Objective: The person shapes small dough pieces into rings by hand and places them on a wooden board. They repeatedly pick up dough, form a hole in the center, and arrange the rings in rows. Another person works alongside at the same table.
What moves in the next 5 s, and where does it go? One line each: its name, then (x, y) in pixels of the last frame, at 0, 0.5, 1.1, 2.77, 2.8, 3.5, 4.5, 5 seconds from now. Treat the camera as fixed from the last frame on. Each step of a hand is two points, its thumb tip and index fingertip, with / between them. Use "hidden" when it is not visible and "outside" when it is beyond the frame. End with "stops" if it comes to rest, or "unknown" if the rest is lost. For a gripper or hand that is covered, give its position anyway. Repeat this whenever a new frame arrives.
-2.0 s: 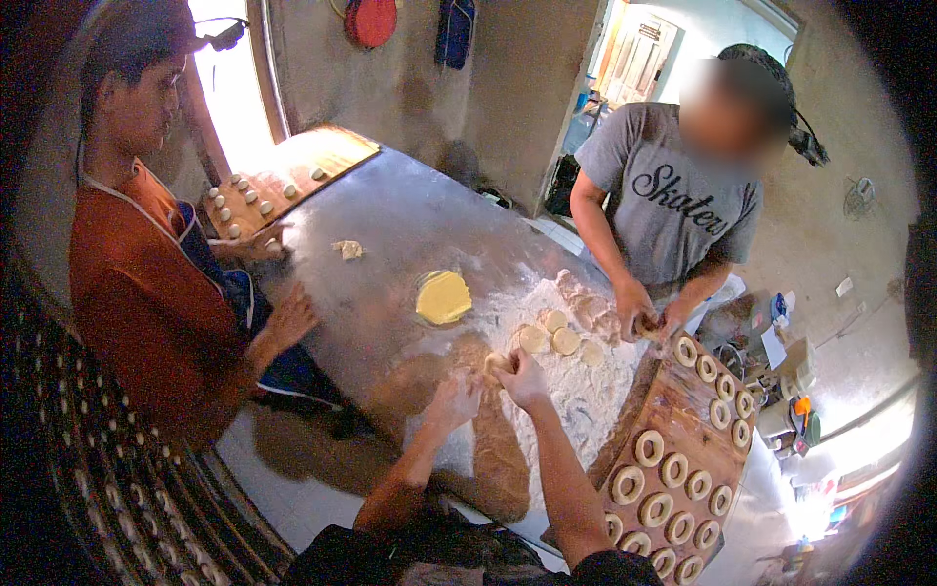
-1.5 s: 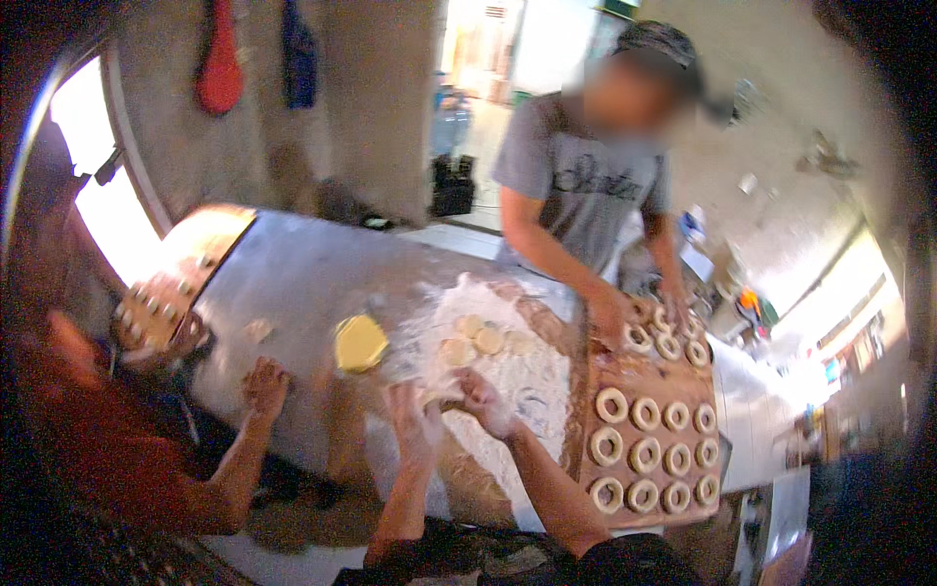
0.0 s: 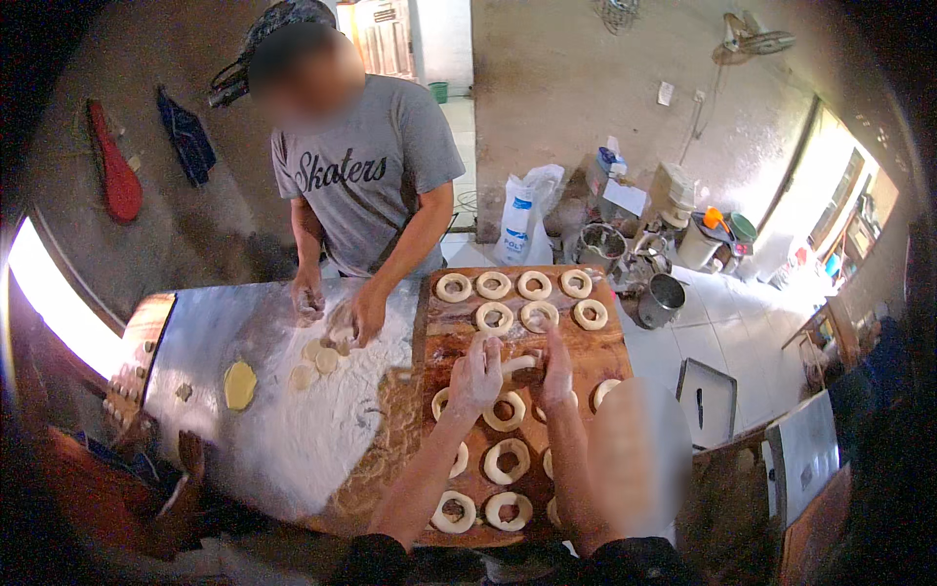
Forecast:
dough ring: (303, 377) (303, 377) (303, 377) (441, 409) (459, 411) (551, 364) stops
dough ring: (326, 359) (326, 359) (326, 359) (326, 359) (326, 359) (326, 359) (313, 378) (249, 398)
left hand: (492, 351)/(492, 339) (491, 360)/(472, 329) (400, 390)/(381, 366) (428, 393)/(427, 387) (444, 388)/(444, 380) (558, 323)/(543, 300) (316, 414)/(311, 405) (282, 406)/(279, 398)
right hand: (526, 337)/(514, 325) (507, 354)/(533, 320) (406, 364)/(412, 355) (463, 381)/(446, 369) (488, 376)/(468, 363) (563, 313)/(567, 313) (325, 373)/(343, 369) (294, 392)/(294, 371)

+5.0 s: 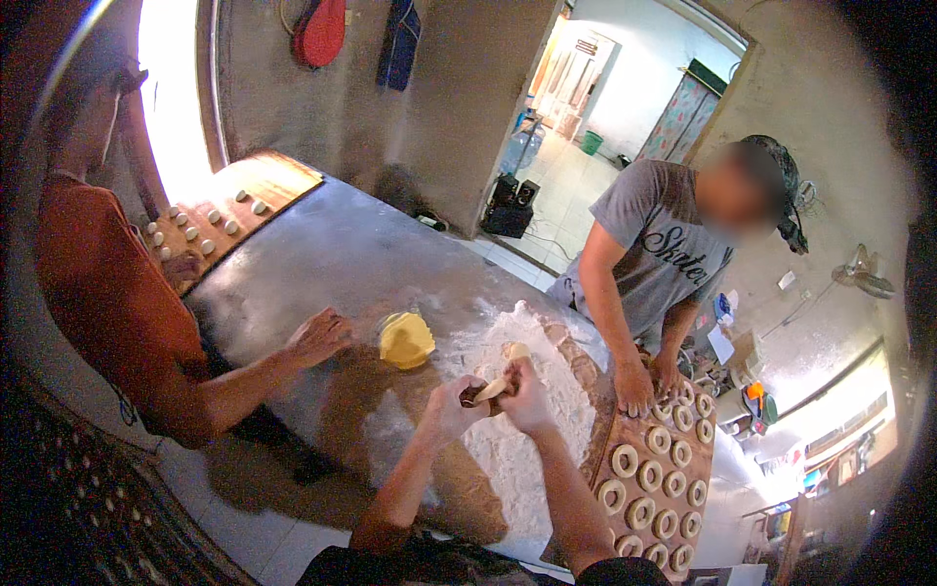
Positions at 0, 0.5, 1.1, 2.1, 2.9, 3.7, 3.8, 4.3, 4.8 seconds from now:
dough ring: (492, 388) (505, 411) (610, 458) (712, 472) (695, 459) (703, 456) stops
dough ring: (517, 352) (517, 352) (517, 352) (517, 352) (517, 352) (510, 351) (505, 353) (537, 396) (586, 448)
left hand: (492, 402)/(480, 389) (477, 413)/(481, 389) (568, 431)/(574, 433) (715, 442)/(702, 433) (687, 454)/(695, 423) (486, 406)/(483, 396) (484, 394)/(478, 388) (503, 400)/(500, 378) (550, 420)/(547, 407)
right hand: (492, 387)/(502, 367) (519, 404)/(512, 387) (630, 429)/(593, 413) (732, 441)/(712, 439) (685, 461)/(703, 445) (503, 347)/(515, 345) (497, 355)/(507, 346) (531, 377)/(558, 354) (597, 410)/(568, 395)

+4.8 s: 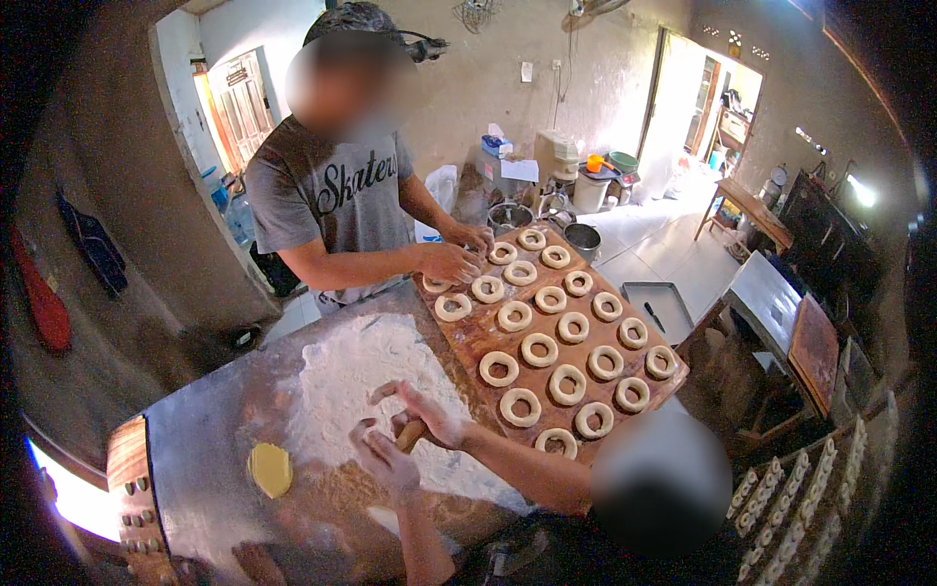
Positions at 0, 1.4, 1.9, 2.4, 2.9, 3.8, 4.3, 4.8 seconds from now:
wooden board of dough rings: (549, 334) (549, 334) (549, 334) (549, 334) (541, 334) (544, 322) (671, 254) (895, 308)
dough ring: (514, 315) (514, 315) (514, 315) (514, 315) (514, 315) (508, 295) (623, 216) (657, 383)
dough ring: (550, 299) (550, 299) (550, 299) (550, 299) (550, 299) (546, 278) (658, 186) (701, 279)
dough ring: (578, 283) (578, 283) (578, 283) (578, 283) (578, 283) (572, 260) (680, 167) (711, 226)
dough ring: (410, 434) (471, 334) (466, 343) (467, 325) (467, 325) (471, 319) (584, 260) (593, 553)
left hand: (379, 431)/(372, 419) (446, 303)/(425, 301) (446, 344)/(417, 321) (473, 465)/(444, 460) (508, 441)/(487, 457) (513, 473)/(496, 443) (721, 482)/(735, 410) unknown
right hand: (394, 390)/(371, 398) (449, 286)/(454, 276) (460, 326)/(454, 298) (653, 309)/(651, 302) (663, 333)/(664, 349) (649, 295)/(635, 318) (736, 161)/(717, 207) (873, 124)/(846, 151)

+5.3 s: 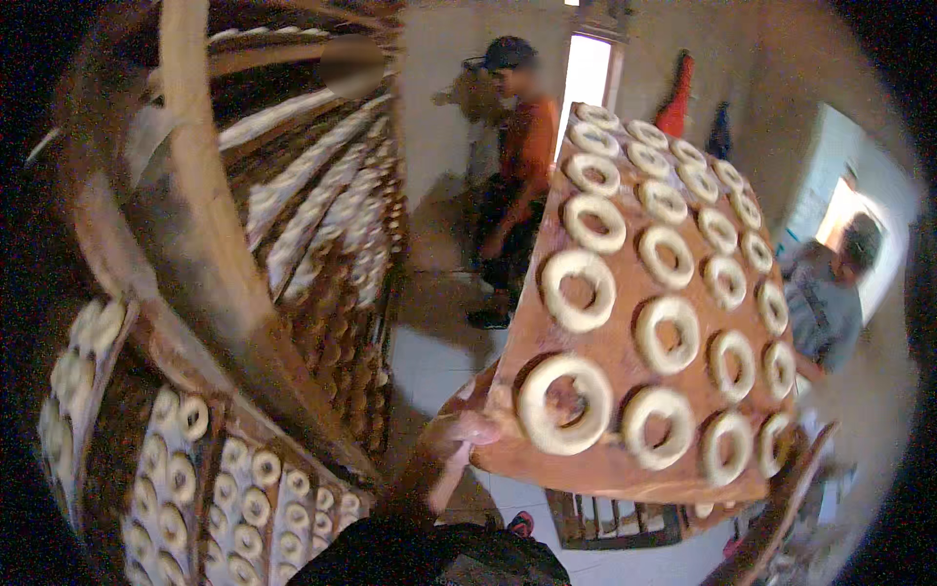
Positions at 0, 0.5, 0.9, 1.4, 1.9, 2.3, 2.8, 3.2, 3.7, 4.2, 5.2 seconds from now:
wooden board of dough rings: (666, 300) (470, 388) (455, 384) (426, 343) (413, 330) (385, 330) (378, 318) hidden hidden hidden hidden
dough ring: (660, 201) (455, 359) (437, 360) (406, 329) (389, 307) hidden hidden hidden hidden hidden hidden
dough ring: (717, 229) (500, 361) (471, 358) (427, 321) (398, 295) hidden hidden hidden hidden hidden hidden
dough ring: (757, 252) (539, 361) (503, 350) (448, 307) hidden hidden hidden hidden hidden hidden hidden
dough ring: (591, 174) (409, 359) (401, 367) (385, 345) (377, 329) hidden hidden hidden hidden hidden hidden
flat dough disc: hidden hidden hidden hidden hidden hidden hidden hidden (663, 418) (661, 416) (664, 324)
flat dough disc: hidden hidden hidden hidden hidden hidden hidden hidden (664, 440) (660, 451) (662, 363)
flat dough disc: hidden hidden hidden hidden hidden hidden hidden hidden (686, 419) (686, 419) (686, 374)
flat dough disc: hidden hidden hidden hidden hidden hidden hidden hidden (691, 440) (691, 440) (693, 395)
left hand: (476, 359)/(504, 346) (370, 461)/(376, 455) (386, 444)/(388, 442) (408, 389)/(407, 391) (416, 373)/(415, 376) (394, 362)/(391, 363) (378, 361)/(378, 362) (405, 333)/(408, 335) (531, 337)/(533, 342) (662, 437)/(667, 429) (674, 383)/(681, 384)
right hand: (823, 398)/(786, 392) (599, 466)/(591, 467) (545, 434)/(544, 438) (499, 343)/(500, 348) (448, 301)/(449, 305) (394, 294)/(395, 297) (382, 292)/(380, 289) (388, 289)/(389, 292) (573, 354)/(574, 364) (647, 468)/(663, 472) (690, 401)/(695, 409)

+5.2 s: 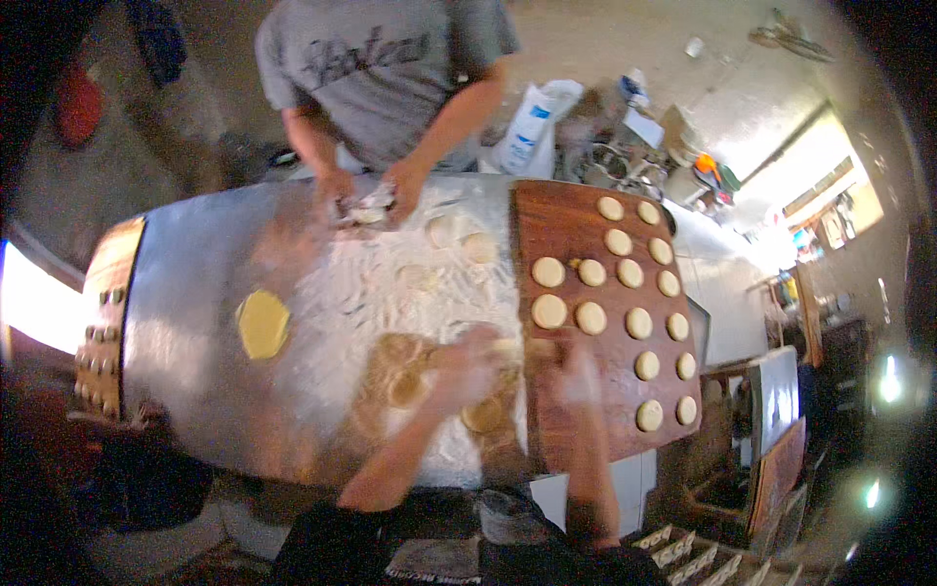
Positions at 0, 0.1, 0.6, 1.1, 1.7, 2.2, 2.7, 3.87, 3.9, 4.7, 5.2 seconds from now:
flat dough disc: (501, 349) (425, 346) (403, 316) stops
flat dough disc: (543, 352) (476, 356) (470, 346) stops
flat dough disc: (549, 311) (549, 311) (549, 309) (373, 322) (358, 332) stops
flat dough disc: (590, 318) (590, 318) (586, 309) (433, 317) stops
flat dough disc: (548, 271) (548, 271) (548, 271) (548, 271) (467, 308) (474, 264) stops
flat dough disc: (646, 365) (646, 365) (646, 365) (646, 365) (534, 304) hidden hidden (465, 294) stops
flat dough disc: (591, 271) (591, 271) (591, 271) (591, 271) (591, 271) (591, 271) (517, 274) (477, 226) stops
flat dough disc: (638, 322) (638, 322) (638, 322) (638, 322) (638, 322) (632, 308) (550, 323) (500, 350) stops
left hand: (497, 362)/(496, 345) (428, 355)/(431, 337) (570, 312)/(550, 300) (400, 320)/(401, 302) (474, 328)/(464, 309) (471, 303)/(475, 287) (525, 278)/(514, 256) (552, 224)/(539, 205) (556, 222)/(541, 201) (550, 374)/(552, 364) (406, 359)/(413, 351)
right hand: (546, 356)/(552, 341) (474, 362)/(474, 345) (564, 306)/(574, 292) (603, 333)/(607, 328) (528, 307)/(535, 288) (613, 296)/(624, 297) (544, 326)/(549, 309) (656, 238)/(647, 239) (666, 251)/(658, 259) (491, 265)/(488, 248) (418, 306)/(417, 294)

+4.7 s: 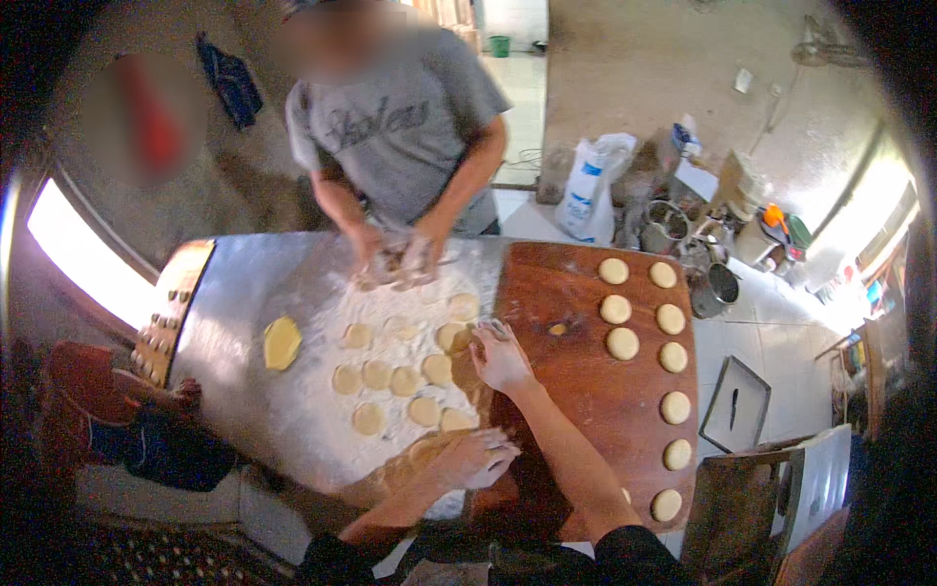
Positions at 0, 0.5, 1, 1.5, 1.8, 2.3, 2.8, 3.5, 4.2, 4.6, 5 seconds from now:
flat dough disc: (624, 498) (624, 498) (624, 498) (624, 498) (624, 498) (624, 498) (564, 528) (391, 451) (384, 431) stops
flat dough disc: (666, 504) (666, 504) (666, 504) (666, 504) (666, 504) (666, 504) (635, 515) (491, 460) (413, 449) stops
flat dough disc: (675, 407) (675, 407) (675, 407) (675, 407) (675, 407) (675, 407) (675, 407) (675, 407) (584, 410) (326, 413) hidden
flat dough disc: (678, 454) (678, 454) (678, 454) (678, 454) (678, 454) (678, 454) (678, 454) (678, 454) (624, 434) (469, 381) (465, 381)
left hand: (505, 456)/(511, 447) (373, 415)/(380, 409) (563, 479)/(575, 471) (571, 494)/(586, 469) (499, 455)/(502, 441) (608, 461)/(618, 431) (566, 522)/(569, 505) (432, 446)/(435, 432) (590, 410)/(583, 400) (343, 414)/(339, 408) (553, 356)/(544, 345)
right hand: (476, 346)/(478, 329) (410, 373)/(413, 362) (667, 508)/(655, 502) (749, 495)/(751, 488) (714, 461)/(711, 443) (689, 466)/(694, 461) (622, 516)/(627, 501) (494, 455)/(498, 440) (621, 435)/(627, 427) (473, 375)/(479, 365) (684, 376)/(693, 383)

